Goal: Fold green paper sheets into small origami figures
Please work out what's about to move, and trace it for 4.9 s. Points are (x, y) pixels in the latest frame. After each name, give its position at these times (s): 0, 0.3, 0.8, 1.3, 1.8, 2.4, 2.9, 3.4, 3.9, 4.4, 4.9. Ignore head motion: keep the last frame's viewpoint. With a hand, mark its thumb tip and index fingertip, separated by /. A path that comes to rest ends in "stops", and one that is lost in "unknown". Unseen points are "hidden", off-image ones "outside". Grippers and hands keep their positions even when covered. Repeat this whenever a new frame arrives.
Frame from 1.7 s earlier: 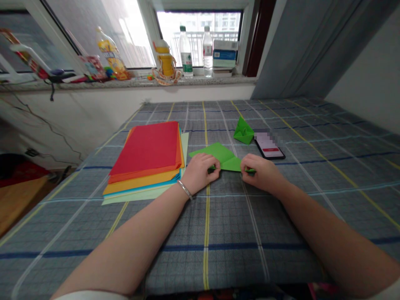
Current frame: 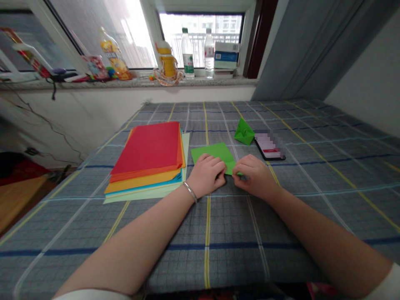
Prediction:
green paper sheet: (224, 160) (225, 160) (228, 158) (228, 157) (227, 157) (227, 159) (224, 143) (224, 145) (229, 154) (232, 168) (233, 171)
left hand: (221, 173)/(222, 174) (218, 171)/(219, 172) (213, 168)/(214, 169) (208, 165)/(208, 165) (212, 164)/(214, 161) (220, 169)/(223, 164) (219, 154)/(224, 158) (213, 149)/(225, 150) (218, 156)/(221, 156) (210, 161)/(201, 142) (230, 187)/(231, 168)
right hand: (237, 174)/(236, 177) (245, 174)/(243, 176) (253, 171)/(252, 173) (256, 168)/(256, 171) (257, 166)/(257, 168) (246, 169)/(245, 158) (244, 164)/(251, 142) (245, 159)/(245, 152) (248, 158)/(250, 155) (248, 167)/(255, 167) (249, 168)/(247, 156)

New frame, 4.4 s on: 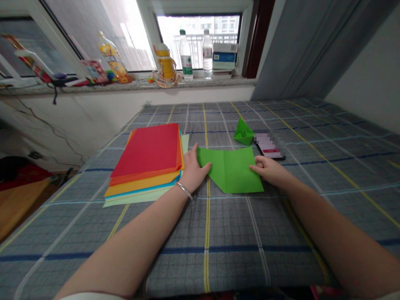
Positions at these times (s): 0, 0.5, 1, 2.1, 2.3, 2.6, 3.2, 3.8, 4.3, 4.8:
left hand: (209, 163)/(199, 144) (229, 189)/(230, 170) (230, 175)/(228, 162) (228, 197)/(231, 172) (226, 194)/(229, 169) (225, 194)/(230, 171) (219, 185)/(228, 169) (222, 178)/(225, 167) (225, 188)/(225, 166) (225, 188)/(226, 167)
right hand: (248, 168)/(254, 168) (249, 169)/(246, 157) (247, 171)/(245, 167) (255, 166)/(247, 163) (254, 173)/(246, 170) (250, 183)/(246, 185) (242, 178)/(243, 180) (235, 172)/(240, 174) (234, 173)/(236, 167) (233, 174)/(230, 168)

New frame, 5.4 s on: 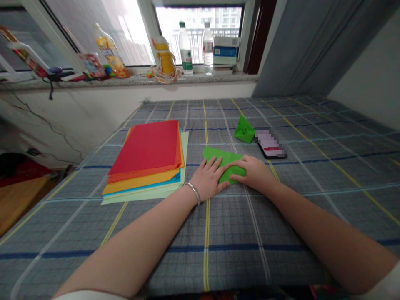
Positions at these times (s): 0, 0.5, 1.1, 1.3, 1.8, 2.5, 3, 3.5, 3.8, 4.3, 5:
left hand: (229, 184)/(229, 166) (229, 184)/(230, 166) (229, 183)/(230, 167) (229, 184)/(230, 167) (229, 184)/(231, 167) (229, 184)/(231, 166) (216, 192)/(223, 176) (223, 189)/(219, 186) (226, 176)/(222, 178) (226, 171)/(224, 175) (209, 159)/(211, 161)
right hand: (231, 176)/(231, 166) (239, 171)/(244, 164) (239, 181)/(236, 182) (237, 186)/(234, 188) (248, 179)/(250, 183) (261, 166)/(266, 172) (233, 184)/(235, 185) (235, 180)/(237, 183) (236, 177)/(234, 179) (240, 174)/(239, 176) (253, 167)/(253, 168)

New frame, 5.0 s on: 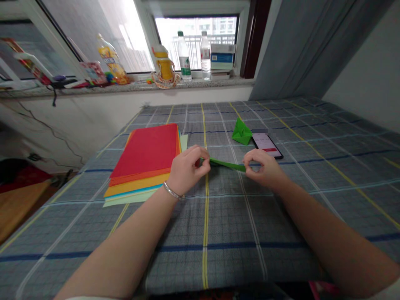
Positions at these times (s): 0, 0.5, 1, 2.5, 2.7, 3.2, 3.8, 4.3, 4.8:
green paper sheet: (226, 165) (227, 149) (230, 162) (230, 161) (229, 164) (228, 176) stops
left hand: (206, 160)/(207, 163) (205, 156)/(205, 158) (227, 178)/(228, 178) (211, 159)/(213, 155) (210, 161)/(212, 151) (209, 170)/(213, 163) (219, 178)/(224, 173) (226, 196)/(224, 176) (227, 191)/(224, 177)
right hand: (249, 168)/(248, 168) (246, 164)/(247, 150) (233, 173)/(230, 173) (245, 158)/(246, 154) (246, 157)/(246, 151) (243, 167)/(242, 165) (238, 178)/(233, 172) (239, 193)/(234, 181) (240, 179)/(240, 181)

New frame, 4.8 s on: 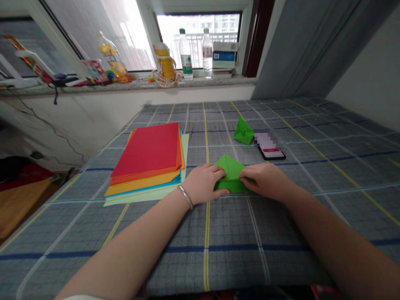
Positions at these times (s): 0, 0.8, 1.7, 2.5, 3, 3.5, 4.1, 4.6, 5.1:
left hand: (229, 192)/(226, 177) (222, 174)/(217, 171) (221, 170)/(221, 169) (229, 186)/(230, 167) (229, 187)/(233, 171) (228, 188)/(237, 174) (223, 187)/(231, 180) (203, 184)/(204, 183) (202, 180)/(193, 182)
right hand: (243, 180)/(243, 182) (235, 172)/(240, 169) (235, 170)/(240, 168) (235, 183)/(227, 180) (250, 179)/(248, 181) (263, 174)/(268, 179) (239, 176)/(245, 176) (243, 177)/(251, 176) (249, 177)/(256, 174)

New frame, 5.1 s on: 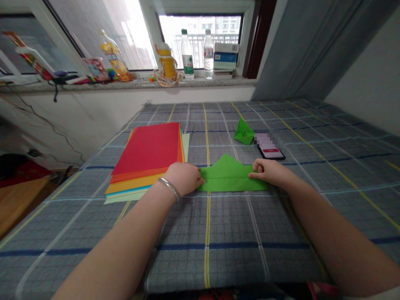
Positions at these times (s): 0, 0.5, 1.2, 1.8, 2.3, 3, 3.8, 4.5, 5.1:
green paper sheet: (229, 175) (229, 175) (235, 155) (231, 155) (235, 158) (243, 163) (230, 166) (232, 176) (233, 177)
left hand: (203, 178)/(194, 181) (216, 177)/(215, 172) (235, 181)/(239, 161) (237, 191)/(240, 162) (230, 179)/(240, 173) (224, 175)/(230, 171) (206, 157)/(210, 152) (213, 170)/(215, 162) (216, 172)/(222, 166)
right hand: (250, 176)/(256, 174) (241, 169)/(243, 165) (252, 153)/(253, 153) (238, 163)/(232, 156) (238, 167)/(238, 155) (257, 156)/(257, 151) (249, 162)/(250, 157) (250, 167)/(250, 163) (251, 168)/(254, 170)

